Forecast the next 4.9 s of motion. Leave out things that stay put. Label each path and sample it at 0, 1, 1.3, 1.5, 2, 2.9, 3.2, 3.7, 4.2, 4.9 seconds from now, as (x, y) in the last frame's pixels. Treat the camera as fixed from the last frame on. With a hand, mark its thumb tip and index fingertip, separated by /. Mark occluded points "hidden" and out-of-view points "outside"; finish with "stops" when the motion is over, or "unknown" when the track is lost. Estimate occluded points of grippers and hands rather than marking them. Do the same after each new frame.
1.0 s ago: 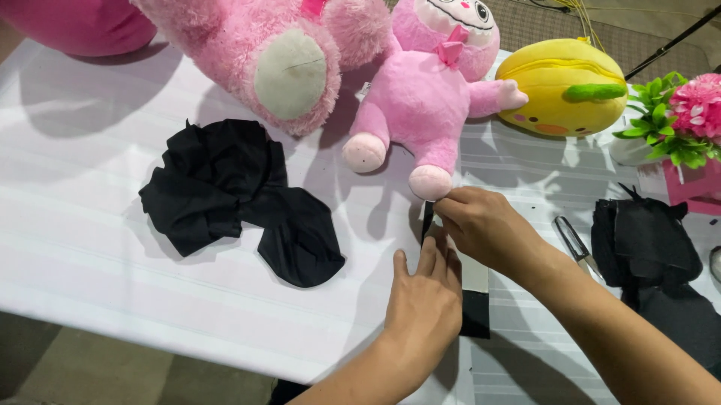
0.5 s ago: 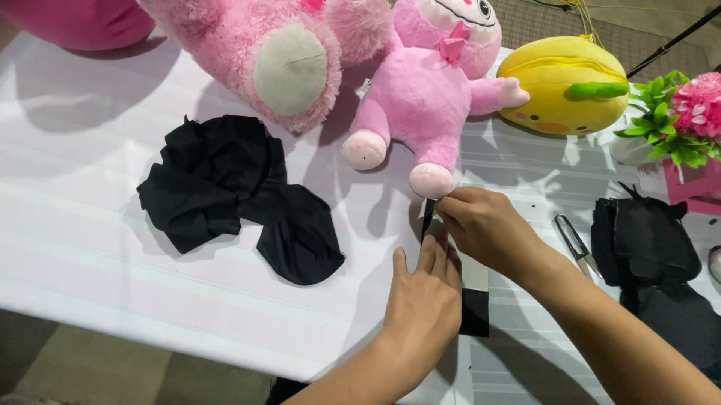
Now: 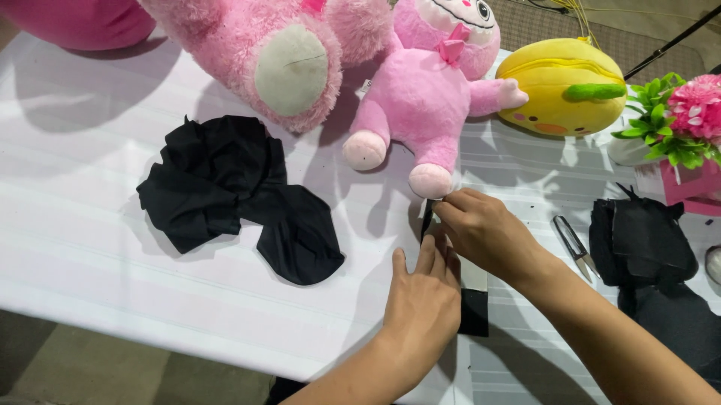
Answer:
white paper pattern template: (471, 271) (471, 271) (471, 271) (471, 271) (471, 271) (456, 275) (418, 287) (389, 269) (369, 227) (370, 232)
small yellow tailor's chalk: hidden hidden (432, 227) (431, 229) (454, 225) (500, 217) (524, 226) (523, 236) (548, 234) (548, 234)
left hand: (444, 288)/(447, 247) (441, 289)/(445, 251) (445, 293)/(445, 243) (446, 298)/(447, 249) (445, 295)/(446, 247) (456, 321)/(442, 266) (401, 326)/(402, 275) (372, 299)/(368, 260) (398, 283)/(395, 277) (447, 358)/(462, 350)
right hand: (460, 216)/(456, 228) (444, 223)/(452, 238) (442, 219)/(439, 222) (435, 225)/(435, 230) (444, 216)/(442, 221) (512, 221)/(510, 219) (538, 233)/(536, 226) (536, 246)/(537, 242) (579, 273)/(585, 257) (586, 258)/(600, 240)

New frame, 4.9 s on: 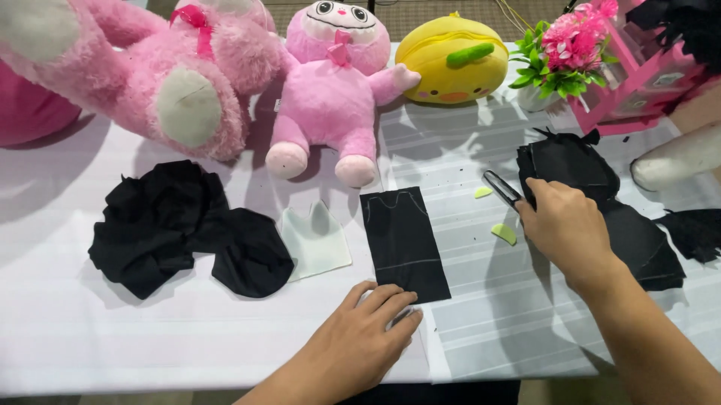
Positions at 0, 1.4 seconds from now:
metal thread snips: (506, 192) (465, 173)
left hand: (403, 327)/(414, 315) (408, 225)/(409, 207)
right hand: (521, 205)/(530, 186) (468, 170)/(474, 160)

